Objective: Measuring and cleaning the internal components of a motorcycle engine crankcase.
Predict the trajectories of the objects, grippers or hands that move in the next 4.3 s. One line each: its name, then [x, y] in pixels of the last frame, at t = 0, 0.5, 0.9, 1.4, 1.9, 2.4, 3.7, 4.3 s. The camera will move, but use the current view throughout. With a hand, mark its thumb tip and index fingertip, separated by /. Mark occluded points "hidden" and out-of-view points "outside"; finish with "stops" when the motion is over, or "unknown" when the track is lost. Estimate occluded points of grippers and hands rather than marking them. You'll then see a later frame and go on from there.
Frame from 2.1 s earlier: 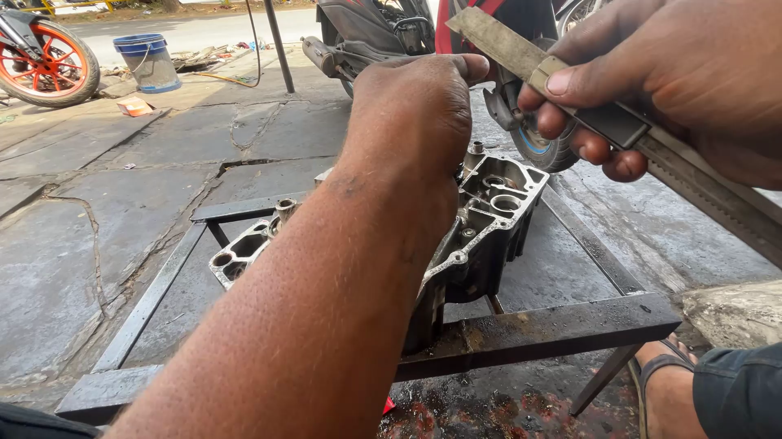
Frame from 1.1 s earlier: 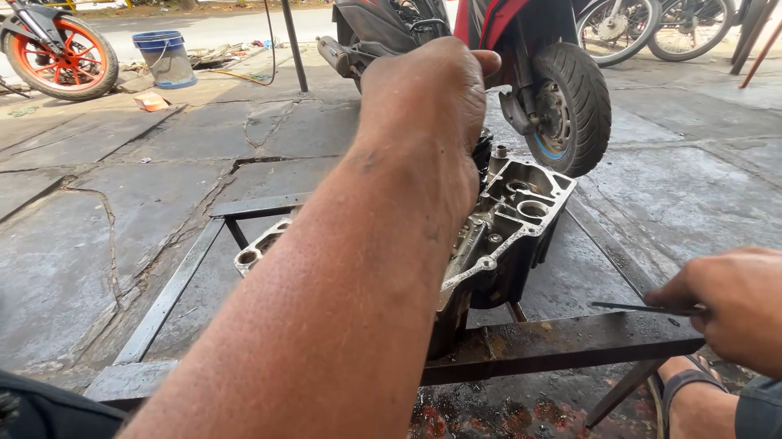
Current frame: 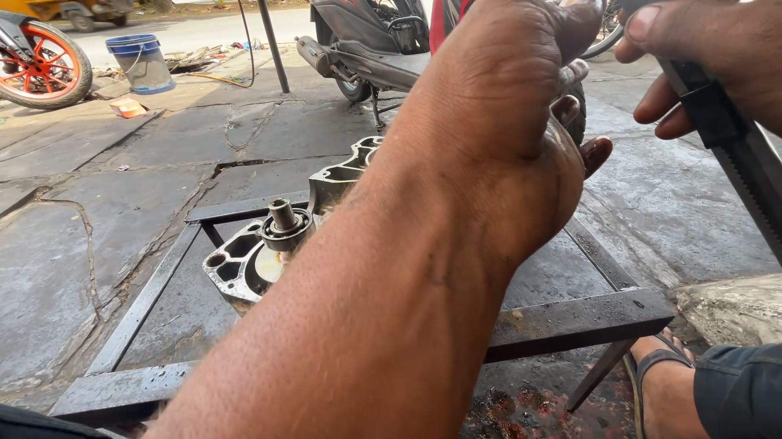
long metal utility knife: [715, 122] [702, 163] [715, 126] [699, 151] [745, 103] [711, 146] [761, 86] [695, 23]
left hand: [532, 61]/[549, 85] [571, 8]/[593, 37] outside/[590, 49] outside/[551, 29] outside/[527, 17] outside/[591, 49] [704, 31]/[670, 40] [585, 36]/[585, 27]
right hand: [642, 29]/[636, 39] [620, 61]/[618, 77] [640, 28]/[631, 36] [617, 62]/[610, 66] [652, 28]/[631, 35] [627, 53]/[607, 52] [657, 46]/[660, 74] [697, 69]/[608, 49]

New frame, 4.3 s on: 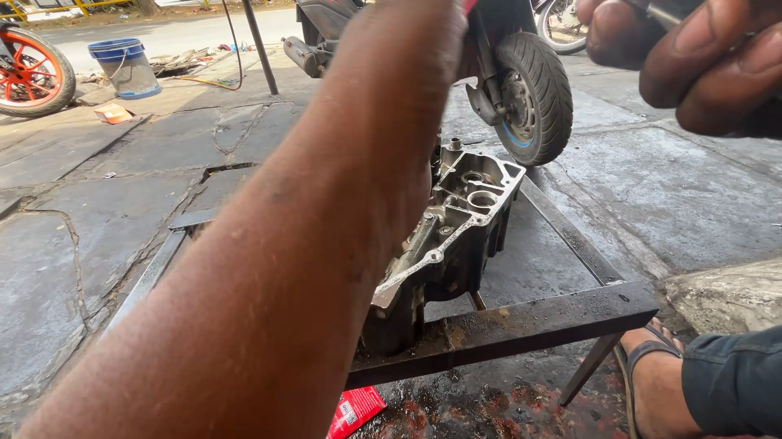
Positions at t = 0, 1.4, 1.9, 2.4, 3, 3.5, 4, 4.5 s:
long metal utility knife: [666, 12] [593, 234] [506, 210] [510, 171] [503, 178] [604, 271] [602, 246] [490, 210]
motorcycle engine crankcase half: [428, 244] [428, 244] [428, 244] [426, 241] [421, 239] [418, 249] [324, 242] [334, 239]
left hand: [556, 24]/[558, 17] [386, 88]/[388, 102] [394, 93]/[394, 114] [393, 100]/[394, 127] [403, 127]/[397, 148] [419, 139]/[407, 157] [429, 156]/[413, 167] [470, 198]/[474, 187]
right hand: [668, 57]/[584, 40] [628, 227]/[600, 221] [525, 219]/[517, 203] [520, 197]/[514, 186] [519, 191]/[516, 170] [501, 214]/[525, 228] [522, 202]/[525, 201] [505, 213]/[514, 212]

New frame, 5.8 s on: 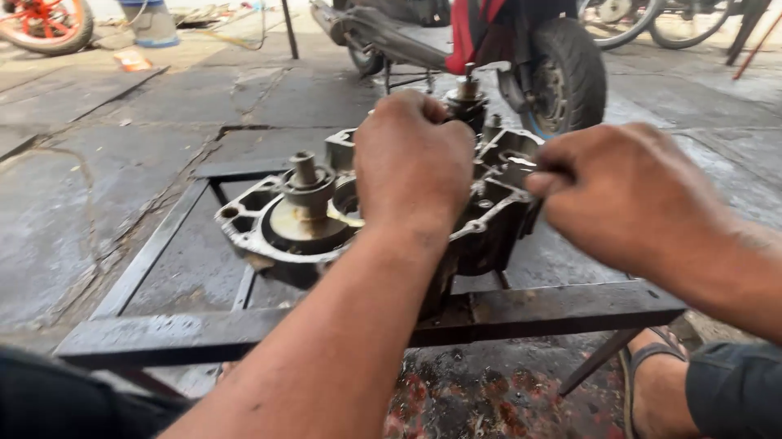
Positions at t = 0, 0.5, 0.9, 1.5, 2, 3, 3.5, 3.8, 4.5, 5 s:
long metal utility knife: [520, 176] [520, 177] [503, 203] [541, 195] [522, 199] [514, 194] [509, 191] [502, 177] [518, 182] [735, 191]
left hand: [439, 134]/[439, 125] [444, 139]/[442, 135] [450, 141]/[449, 142] [460, 141]/[459, 148] [464, 138]/[459, 148] [463, 143]/[462, 150] [461, 138]/[460, 148] [460, 139]/[460, 138] [481, 153]/[479, 153] [451, 170]/[433, 165]
right hand: [525, 192]/[535, 203] [532, 190]/[544, 195] [528, 202]/[539, 201] [553, 200]/[566, 212] [547, 210]/[554, 205] [529, 190]/[521, 189] [520, 182]/[521, 182] [522, 179]/[522, 182] [534, 185]/[542, 191] [506, 171]/[502, 170]

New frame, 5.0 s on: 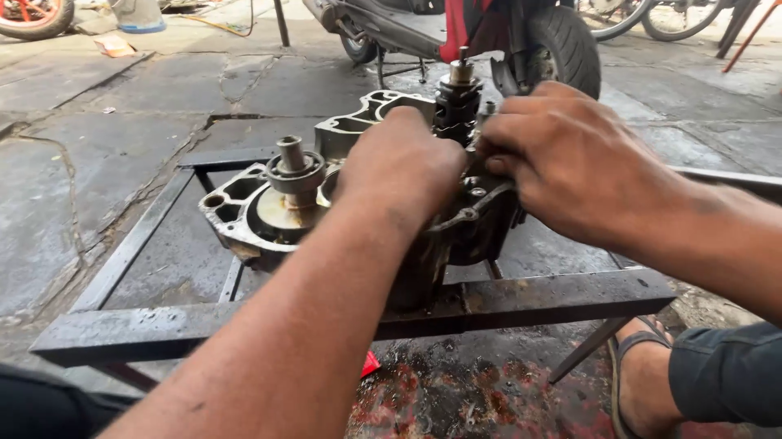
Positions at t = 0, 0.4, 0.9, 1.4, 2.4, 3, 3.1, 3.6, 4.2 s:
long metal utility knife: [721, 179] [469, 164] [494, 177] [479, 165] [485, 199] [473, 211] [506, 181] [509, 186] [468, 216]
right hand: [495, 161]/[491, 160] [502, 158]/[484, 153] [503, 170]/[490, 161] [502, 171]/[498, 163] [530, 200]/[531, 208] [524, 213]/[524, 195] [510, 197]/[508, 190] [511, 207]/[509, 198] [505, 220]/[495, 208]

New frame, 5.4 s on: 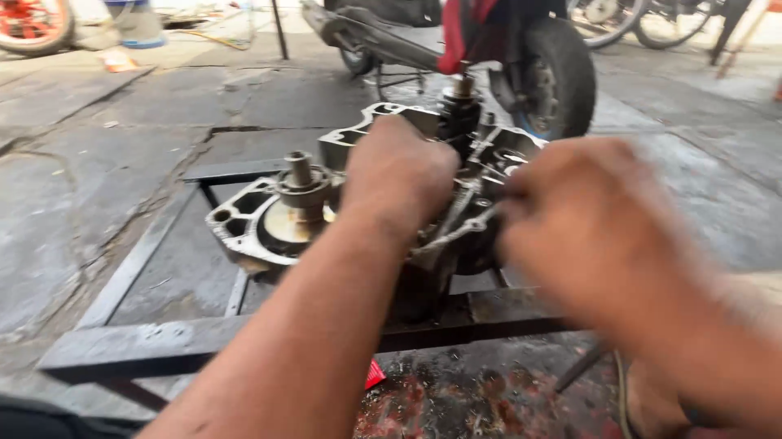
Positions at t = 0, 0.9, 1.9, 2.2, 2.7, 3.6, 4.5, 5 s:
long metal utility knife: [501, 207] [549, 180] [516, 179] [536, 185] [530, 185] [475, 209] [664, 272] [705, 279]
motorcycle engine crankcase half: [345, 205] [373, 193] [365, 189] [366, 193] [360, 194] [350, 198] [430, 218] [451, 208]
left hand: [444, 151]/[428, 154] [462, 151]/[441, 151] [458, 149]/[439, 147] [453, 147]/[432, 153] [447, 149]/[428, 152] [444, 150]/[428, 154] [411, 189]/[377, 191] [376, 127]/[385, 159]
right hand: [536, 204]/[540, 190] [561, 190]/[562, 186] [525, 209]/[518, 205] [536, 203]/[532, 193] [536, 201]/[532, 194] [530, 213]/[522, 204] [612, 140]/[582, 166] [633, 133]/[621, 147]

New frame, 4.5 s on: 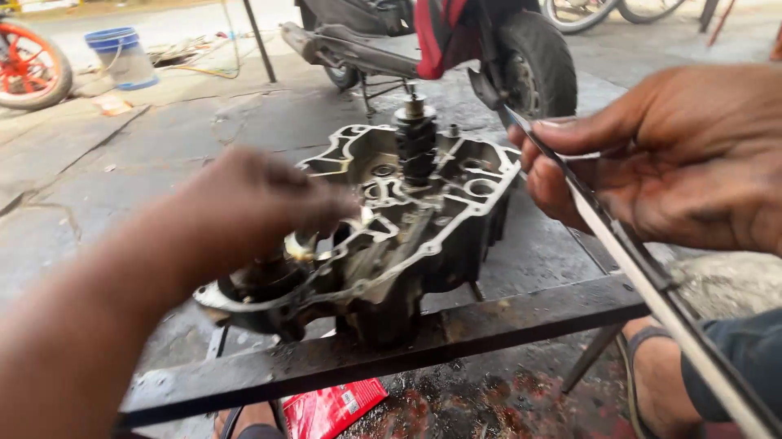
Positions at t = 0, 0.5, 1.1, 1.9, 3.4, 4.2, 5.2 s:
long metal utility knife: [629, 259] [675, 261] [651, 240] [546, 203] [536, 177] [541, 168] [538, 167]
motorcycle engine crankcase half: [379, 232] [395, 221] [440, 212] [442, 216] [438, 217] [441, 216] [432, 210]
left hand: [349, 207]/[322, 211] [297, 149]/[314, 180] [407, 110]/[398, 169] [453, 137]/[459, 145] [423, 154]/[437, 160] [440, 141]/[452, 149] [428, 145]/[444, 160]
right hand: [556, 122]/[532, 153] [577, 111]/[572, 127] [569, 161]/[554, 126] [567, 186]/[536, 178] [544, 164]/[548, 150] [555, 164]/[556, 153] [551, 162]/[555, 150]

